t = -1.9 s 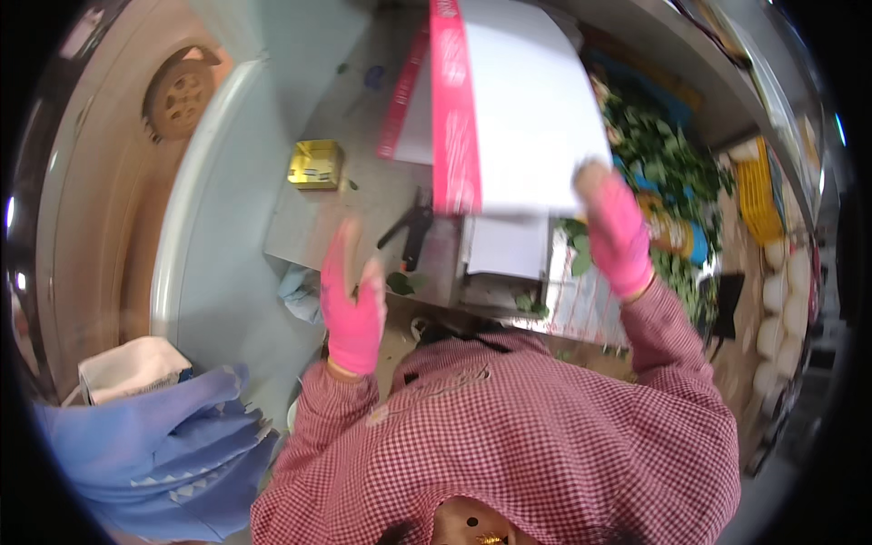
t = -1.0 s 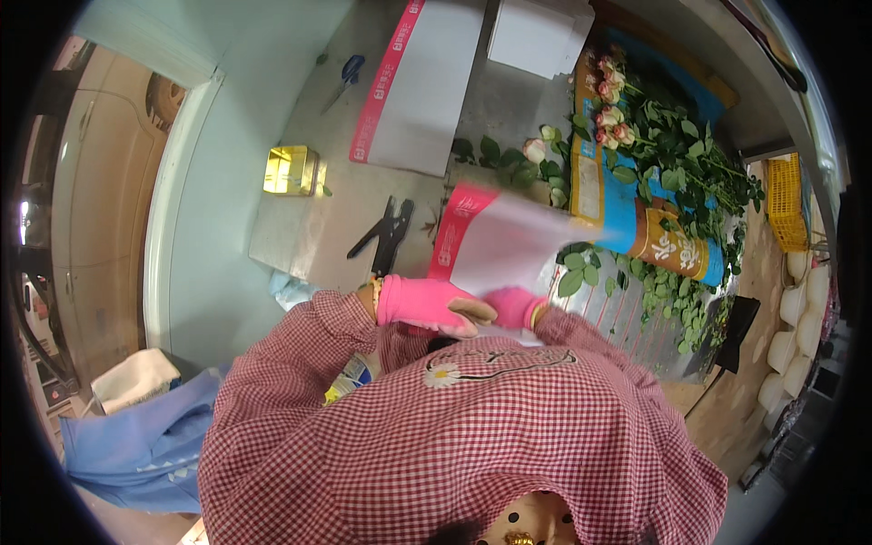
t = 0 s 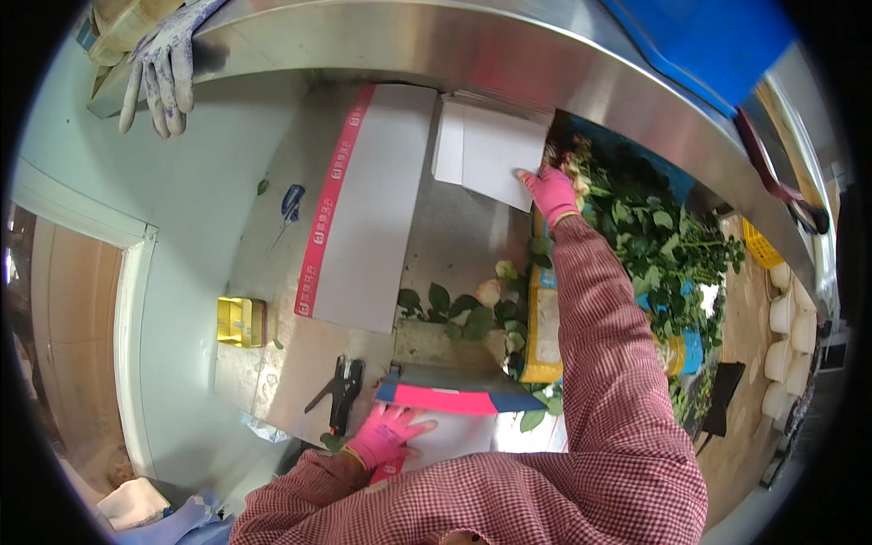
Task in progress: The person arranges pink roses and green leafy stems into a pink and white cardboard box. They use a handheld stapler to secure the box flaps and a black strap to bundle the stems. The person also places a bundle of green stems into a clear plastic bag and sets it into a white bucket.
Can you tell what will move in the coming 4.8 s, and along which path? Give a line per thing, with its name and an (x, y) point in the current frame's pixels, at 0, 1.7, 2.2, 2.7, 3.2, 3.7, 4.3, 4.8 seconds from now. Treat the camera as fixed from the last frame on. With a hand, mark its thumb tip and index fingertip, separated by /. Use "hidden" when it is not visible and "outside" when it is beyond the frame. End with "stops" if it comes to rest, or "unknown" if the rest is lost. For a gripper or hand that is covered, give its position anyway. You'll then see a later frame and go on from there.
white paper sheet: (501, 157) (452, 425) stops
pink roses with leafy stems: hidden (583, 255) (593, 261) (774, 348) (443, 451) (427, 454) (424, 447) (424, 447)
pink roses with leafy stems: hidden hidden (560, 287) (560, 287) (560, 287) (560, 287) (560, 287) (564, 332)
left hand: (413, 454)/(433, 426) (423, 450)/(435, 422) (426, 448)/(435, 421) (422, 453)/(442, 427) (421, 449)/(441, 435) (407, 454)/(417, 445) (425, 443)/(425, 425) (431, 447)/(431, 428)
right hand: (518, 174)/(524, 175) (603, 264)/(606, 255) (600, 266)/(606, 256) (763, 338)/(760, 310) (455, 462)/(447, 447) (435, 460)/(437, 449) (555, 361)/(551, 343) (573, 336)/(579, 313)

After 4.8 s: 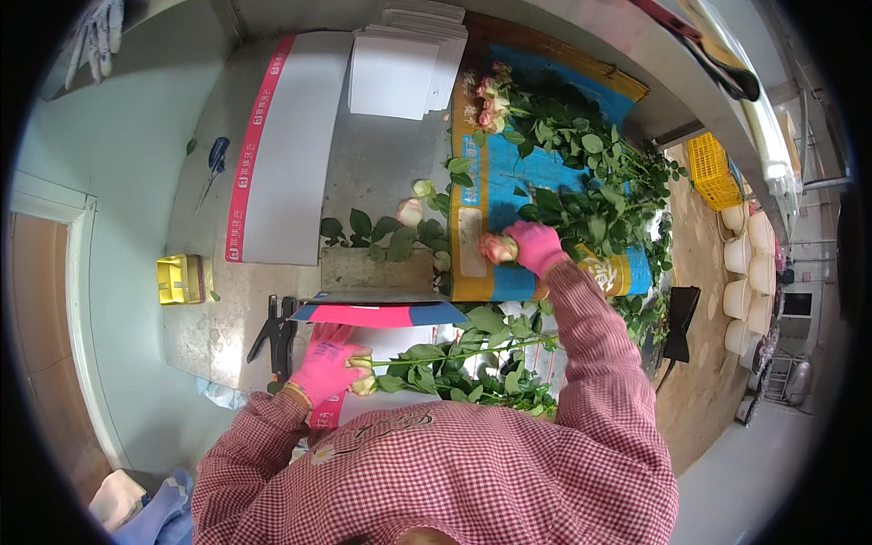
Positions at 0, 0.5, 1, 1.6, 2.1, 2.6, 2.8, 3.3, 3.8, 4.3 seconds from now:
white paper sheet: (391, 76) (391, 76) (391, 76) (391, 76) (391, 76) (391, 76) (391, 76) (391, 76) (396, 72) (436, 190)
pink roses with leafy stems: (499, 248) (407, 375) (372, 354) (359, 349) (357, 355) stops
pink roses with leafy stems: (492, 119) (492, 119) (492, 119) (492, 119) (496, 117) (419, 395) (362, 319) (358, 325) (354, 330) (350, 336)
left hand: (366, 376)/(366, 356) (361, 380)/(360, 354) (362, 385)/(358, 354) (359, 357)/(356, 324) (353, 346)/(353, 338) (358, 356)/(353, 321) (363, 359)/(355, 330) (359, 355)/(356, 324) (338, 339)/(344, 319) (331, 342)/(341, 319)
right hand: (508, 249)/(512, 226) (427, 376)/(420, 359) (382, 360)/(385, 349) (383, 333)/(381, 329) (516, 133)/(520, 123) (471, 366)/(473, 355) (393, 328)/(390, 318) (374, 316)/(382, 310) (406, 85)/(444, 92) (480, 225)/(473, 191)

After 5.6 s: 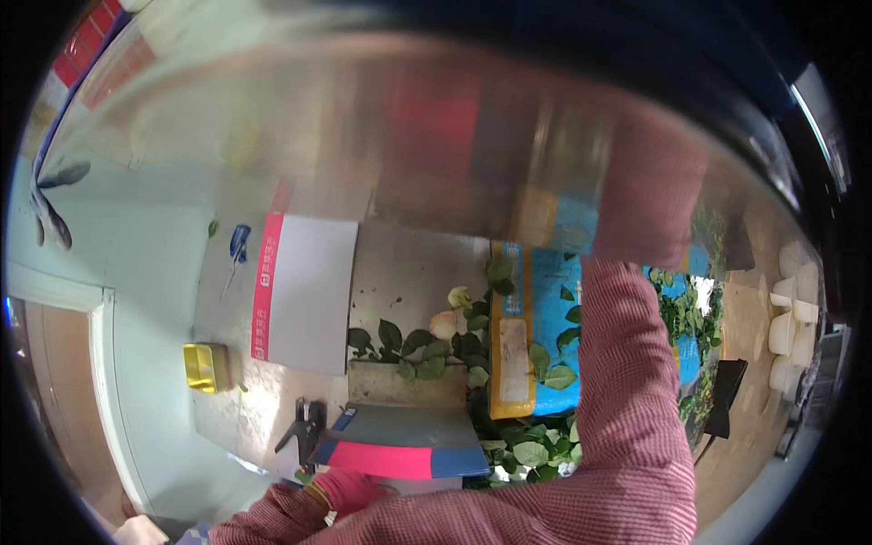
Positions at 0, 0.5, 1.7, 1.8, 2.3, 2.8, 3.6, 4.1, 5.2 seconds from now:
single pink rose with leafy stem: hidden (545, 367) (386, 498) (389, 496) stops
pink roses with leafy stems: hidden (527, 358) (527, 358) (542, 367) (571, 390) (460, 544) (392, 478) stops
pink roses with leafy stems: hidden hidden (526, 347) (526, 347) (526, 347) (526, 347) (526, 347) (531, 354) (417, 446)
left hand: (393, 493)/(398, 473) (396, 499)/(416, 471) (383, 508)/(385, 495) (386, 507)/(389, 494) (388, 511)/(392, 498) (387, 511)/(390, 496) (389, 495)/(372, 460) (389, 499)/(394, 473) (388, 503)/(384, 476)
right hand: (579, 205)/(582, 187) (578, 360)/(571, 336) (534, 413)/(534, 402) (570, 370)/(568, 355) (594, 371)/(590, 352) (512, 531)/(501, 517) (418, 482)/(414, 474) (558, 354)/(557, 339) (428, 462)/(421, 441)

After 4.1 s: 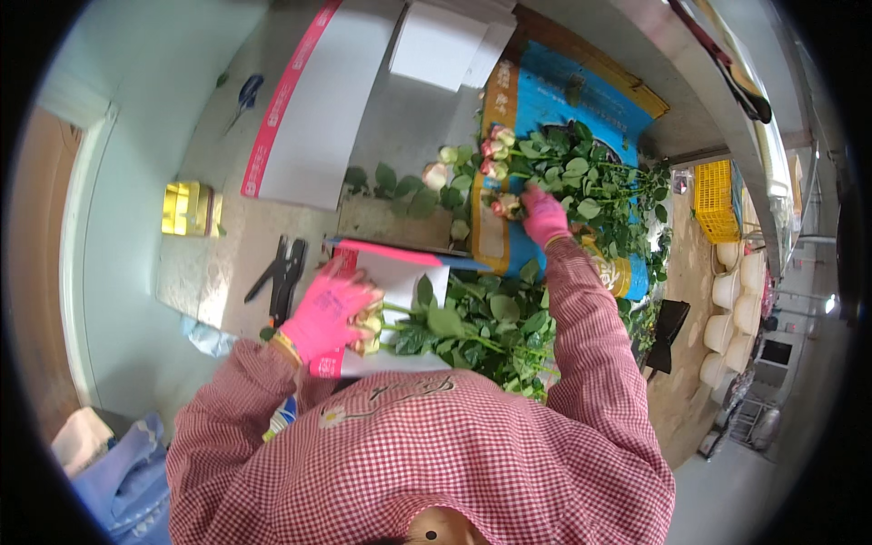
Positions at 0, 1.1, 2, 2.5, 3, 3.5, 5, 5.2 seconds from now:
white paper sheet: (436, 46) (436, 46) (436, 46) (448, 38) (417, 328) (391, 334) hidden hidden
pink roses with leafy stems: (505, 204) (394, 284) (359, 283) hidden hidden hidden hidden hidden
left hand: (368, 336)/(378, 297) (366, 343)/(366, 303) (349, 304)/(366, 288) (360, 295)/(368, 290) (345, 312)/(368, 297) (365, 344)/(390, 313) (336, 326)/(332, 311) (338, 331)/(331, 313)
right hand: (529, 208)/(528, 194) (405, 301)/(401, 274) (406, 179)/(418, 154) (457, 58)/(482, 64) (458, 350)/(457, 330) (426, 336)/(439, 334) (372, 334)/(371, 312) (357, 345)/(357, 313)

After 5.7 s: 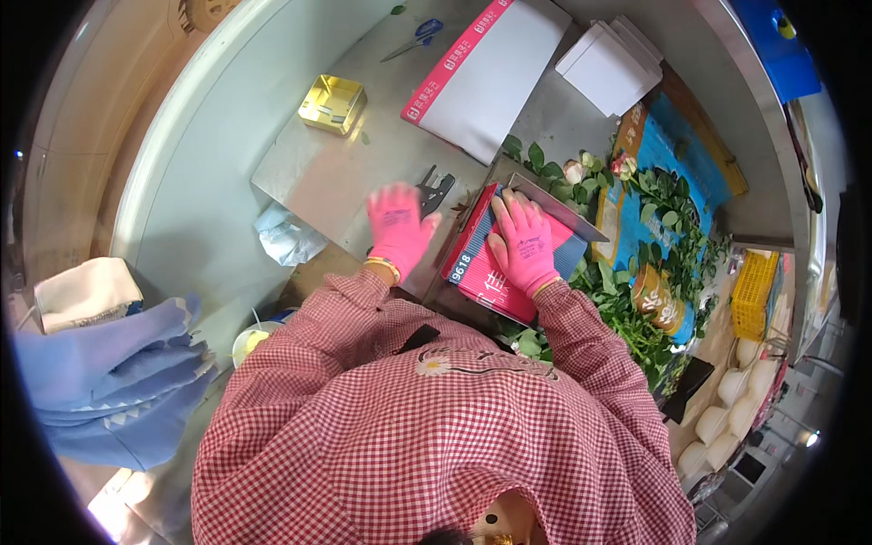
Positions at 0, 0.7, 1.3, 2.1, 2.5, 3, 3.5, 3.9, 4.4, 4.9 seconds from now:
pink, blue and white cardboard wrapper: (515, 255) (510, 250) (531, 238) (509, 245) (515, 239) (554, 248) (606, 321) (612, 342) (599, 342) (603, 342)
black plier stapler: (431, 195) (426, 245) (492, 188) (550, 294) (553, 291) (528, 363) (614, 378) (666, 383) (649, 319) (649, 324)
left hand: (435, 216)/(416, 185) (415, 255)/(430, 227) (541, 240)/(526, 191) (517, 309)/(555, 276) (518, 307)/(551, 276) (608, 239)/(596, 195) (635, 321)/(629, 306) (665, 341)/(668, 332) (657, 333)/(653, 332) (657, 347)/(663, 338)
right hand: (492, 238)/(499, 198) (503, 226)/(513, 185) (513, 254)/(558, 196) (592, 325)/(587, 299) (590, 322)/(586, 303) (548, 371)/(545, 357) (654, 433)/(649, 427) (684, 400)/(689, 380) (682, 338)/(673, 321) (672, 343)/(670, 334)

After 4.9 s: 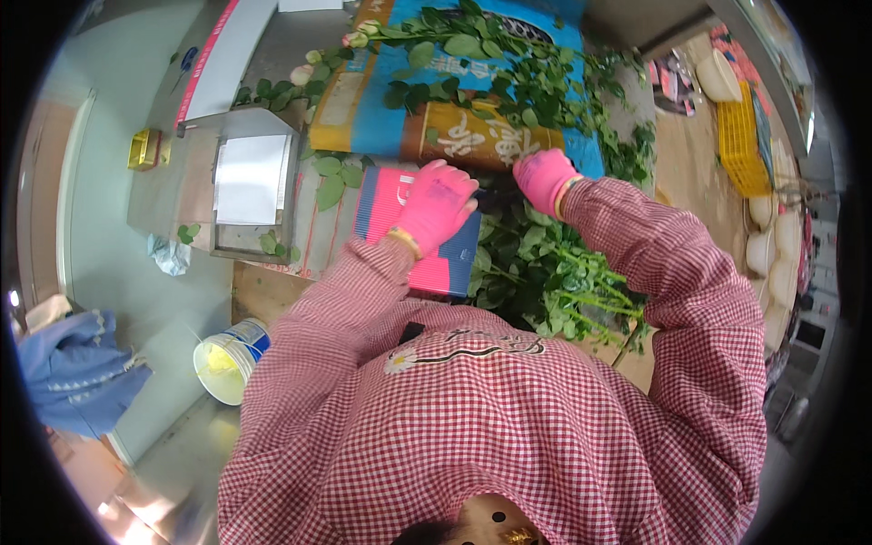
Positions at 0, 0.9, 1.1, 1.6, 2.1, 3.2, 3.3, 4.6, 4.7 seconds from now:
pink, blue and white cardboard wrapper: (416, 232) (410, 193) (409, 163) (415, 143) (420, 170) (429, 200) (423, 200) (731, 377) (731, 377)
black plier stapler: (507, 184) (515, 323) (529, 327) (505, 256) (478, 286) (503, 171) (499, 170) (199, 212) hidden
left hand: (473, 205)/(475, 186) (448, 223)/(450, 224) (459, 206)/(485, 176) (456, 198)/(456, 194) (434, 256)/(446, 246) (467, 167)/(460, 170) (463, 162)/(459, 162) (554, 91)/(566, 75) (638, 208)/(640, 192)
right hand: (536, 194)/(529, 181) (507, 340)/(495, 328) (512, 332)/(506, 334) (488, 274)/(477, 273) (473, 314)/(476, 302) (521, 204)/(515, 181) (519, 198)/(515, 179) (620, 288)/(607, 282) (628, 270)/(618, 264)

